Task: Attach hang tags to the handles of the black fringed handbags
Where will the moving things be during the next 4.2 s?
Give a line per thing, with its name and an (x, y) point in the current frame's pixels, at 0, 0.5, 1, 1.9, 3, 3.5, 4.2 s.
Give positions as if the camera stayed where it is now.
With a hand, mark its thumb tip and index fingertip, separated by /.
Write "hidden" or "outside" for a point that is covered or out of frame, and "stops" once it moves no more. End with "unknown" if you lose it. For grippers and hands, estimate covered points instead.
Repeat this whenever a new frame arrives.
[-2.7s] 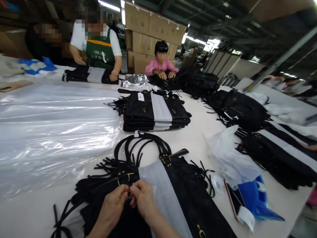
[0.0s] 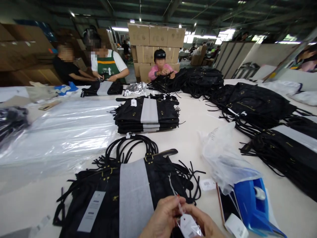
white hang tag: (190, 226) (164, 226) (133, 209) hidden (110, 187) (102, 187) (96, 186)
left hand: (181, 197)/(184, 203) (146, 195)/(149, 205) (122, 197)/(122, 202) (105, 172)/(109, 169) (92, 173)/(93, 173) (85, 181)/(89, 180) (95, 207)/(104, 188)

